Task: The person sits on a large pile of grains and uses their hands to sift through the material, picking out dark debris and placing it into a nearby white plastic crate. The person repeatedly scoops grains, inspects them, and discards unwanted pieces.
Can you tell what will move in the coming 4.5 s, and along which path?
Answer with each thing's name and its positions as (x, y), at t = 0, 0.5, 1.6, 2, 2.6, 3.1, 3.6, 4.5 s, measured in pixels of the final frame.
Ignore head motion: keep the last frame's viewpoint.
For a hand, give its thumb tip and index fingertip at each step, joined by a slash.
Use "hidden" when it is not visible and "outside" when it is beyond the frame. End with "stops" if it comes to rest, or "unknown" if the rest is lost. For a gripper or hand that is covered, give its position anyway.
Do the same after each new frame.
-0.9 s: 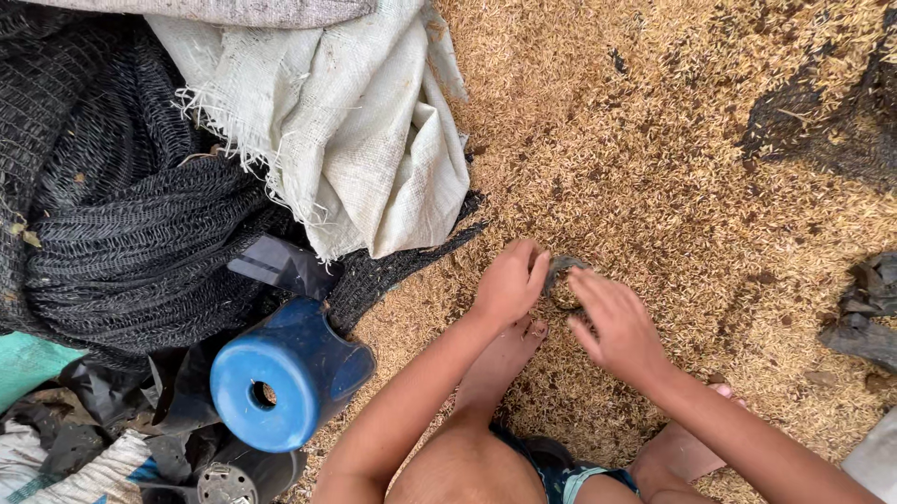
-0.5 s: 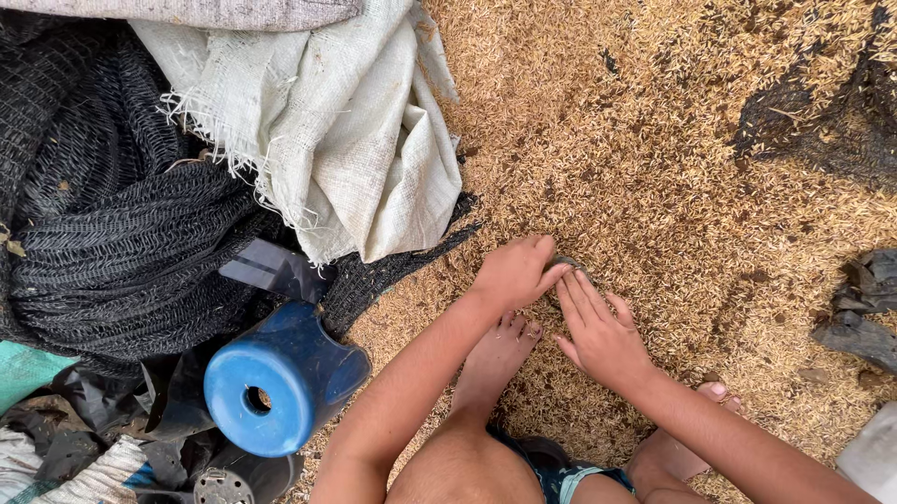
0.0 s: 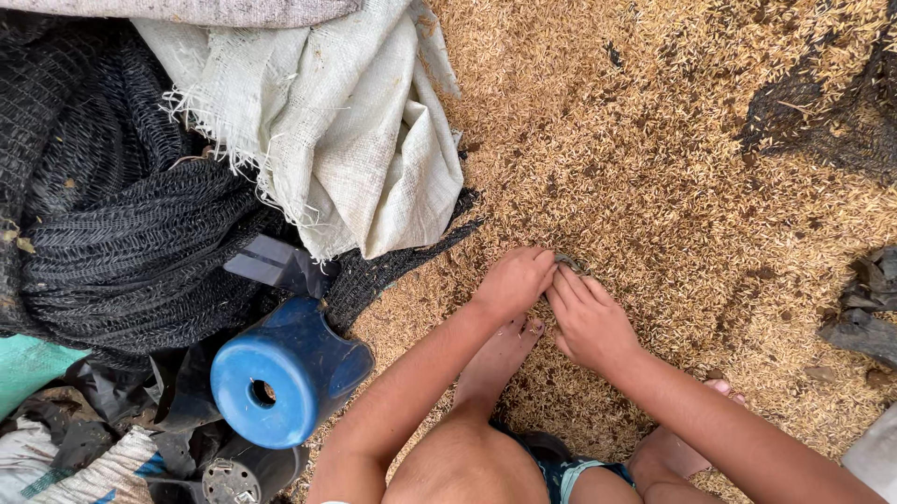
left hand: (555, 269)/(546, 266) (539, 272)/(535, 267) (550, 252)/(563, 243) (573, 277)/(563, 245) (550, 266)/(533, 272) (550, 277)/(542, 273) (483, 189)/(481, 177) (550, 278)/(528, 294)
right hand: (556, 330)/(553, 276) (582, 294)/(587, 264) (555, 335)/(548, 271) (599, 323)/(600, 285) (587, 294)/(581, 271) (584, 283)/(572, 267) (652, 263)/(656, 230) (620, 280)/(592, 264)

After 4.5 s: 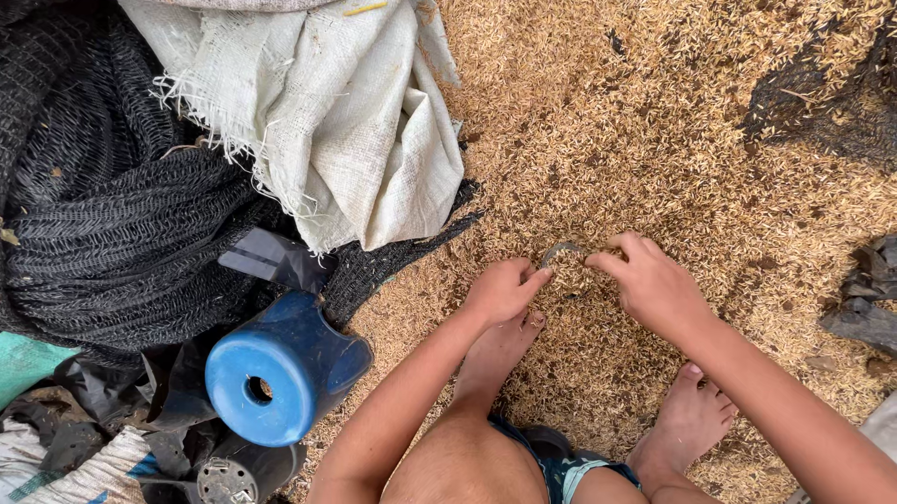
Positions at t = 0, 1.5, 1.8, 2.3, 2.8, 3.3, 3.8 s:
small black plastic seedling bag: (565, 267) (558, 263) (560, 266) (568, 263) (566, 260) (537, 270) outside
left hand: (550, 271)/(527, 287) (557, 266)/(544, 242) (560, 268)/(549, 244) (553, 255)/(537, 263) (564, 264)/(534, 268) (551, 276)/(540, 252) (534, 286)/(549, 259)
right hand: (620, 272)/(592, 257) (578, 261)/(577, 241) (617, 288)/(628, 266) (594, 270)/(589, 258) (582, 266)/(588, 237) (565, 278)/(557, 253) outside

